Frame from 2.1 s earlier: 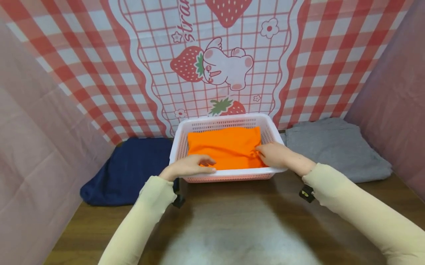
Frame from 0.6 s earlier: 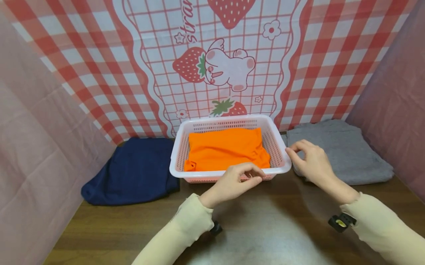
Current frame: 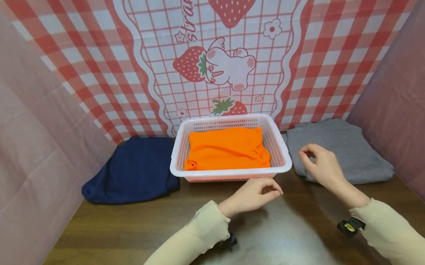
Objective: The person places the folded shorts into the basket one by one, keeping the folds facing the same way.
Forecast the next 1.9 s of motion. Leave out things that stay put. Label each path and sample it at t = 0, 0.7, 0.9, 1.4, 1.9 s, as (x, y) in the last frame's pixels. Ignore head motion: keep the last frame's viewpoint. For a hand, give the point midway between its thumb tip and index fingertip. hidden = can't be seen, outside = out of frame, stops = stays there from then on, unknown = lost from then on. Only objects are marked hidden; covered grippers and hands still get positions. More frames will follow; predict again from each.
left hand: (284, 193) (302, 189) (307, 186) (311, 181) (311, 178)
right hand: (303, 153) (320, 157) (328, 158) (341, 156) (352, 154)

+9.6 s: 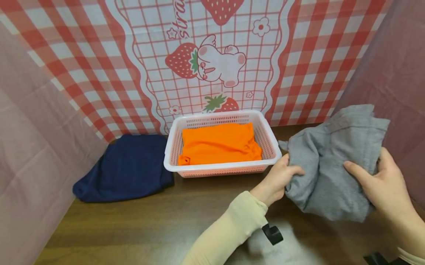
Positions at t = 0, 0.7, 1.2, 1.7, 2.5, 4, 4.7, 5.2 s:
gray folded shorts: (335, 165) (319, 151) (296, 143) (275, 139) (249, 134) (226, 128) (225, 135) (226, 137)
left hand: (308, 161) (290, 149) (271, 144) (254, 140) (227, 133) (202, 129) (199, 136) (202, 134)
right hand: (354, 152) (338, 144) (314, 136) (296, 130) (273, 123) (251, 114) (252, 124) (249, 127)

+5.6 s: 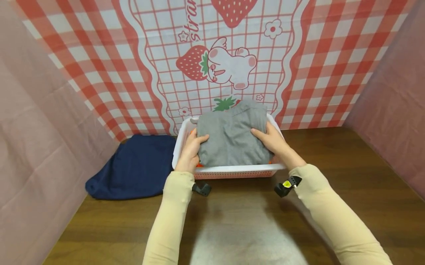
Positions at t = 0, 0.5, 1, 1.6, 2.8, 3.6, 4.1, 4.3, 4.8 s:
gray folded shorts: (233, 135) (230, 134) (231, 140) (231, 143) stops
left hand: (212, 129) (207, 128) (210, 138) (209, 153) (208, 162) (214, 142) (225, 125) (226, 124) (225, 131)
right hand: (257, 124) (253, 126) (257, 141) (259, 148) (261, 150) (270, 139) (254, 119) (250, 118) (245, 126)

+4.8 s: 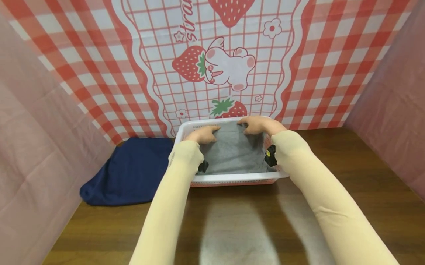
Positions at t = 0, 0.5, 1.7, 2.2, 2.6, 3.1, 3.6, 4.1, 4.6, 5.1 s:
left hand: (224, 133) (224, 135) (213, 153) (212, 154) (209, 153) (207, 151) (201, 150) (187, 148) (173, 146) (162, 144)
right hand: (244, 127) (244, 134) (257, 140) (265, 145) (259, 139) (253, 134) (248, 134) (241, 138) (234, 142) (226, 148)

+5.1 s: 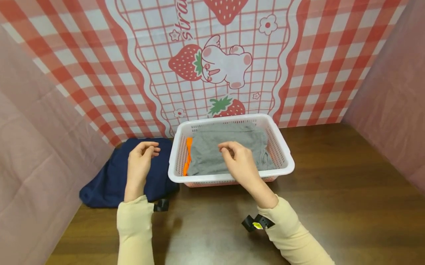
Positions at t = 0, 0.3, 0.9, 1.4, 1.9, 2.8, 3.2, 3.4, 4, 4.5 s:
left hand: (160, 144) (158, 144) (144, 147) (138, 155) (123, 163) (104, 180) (100, 184) (100, 186) (100, 188) (97, 190)
right hand: (224, 147) (220, 150) (209, 161) (194, 179) (179, 196) (175, 194) (172, 195) (171, 194) (164, 201) (170, 198)

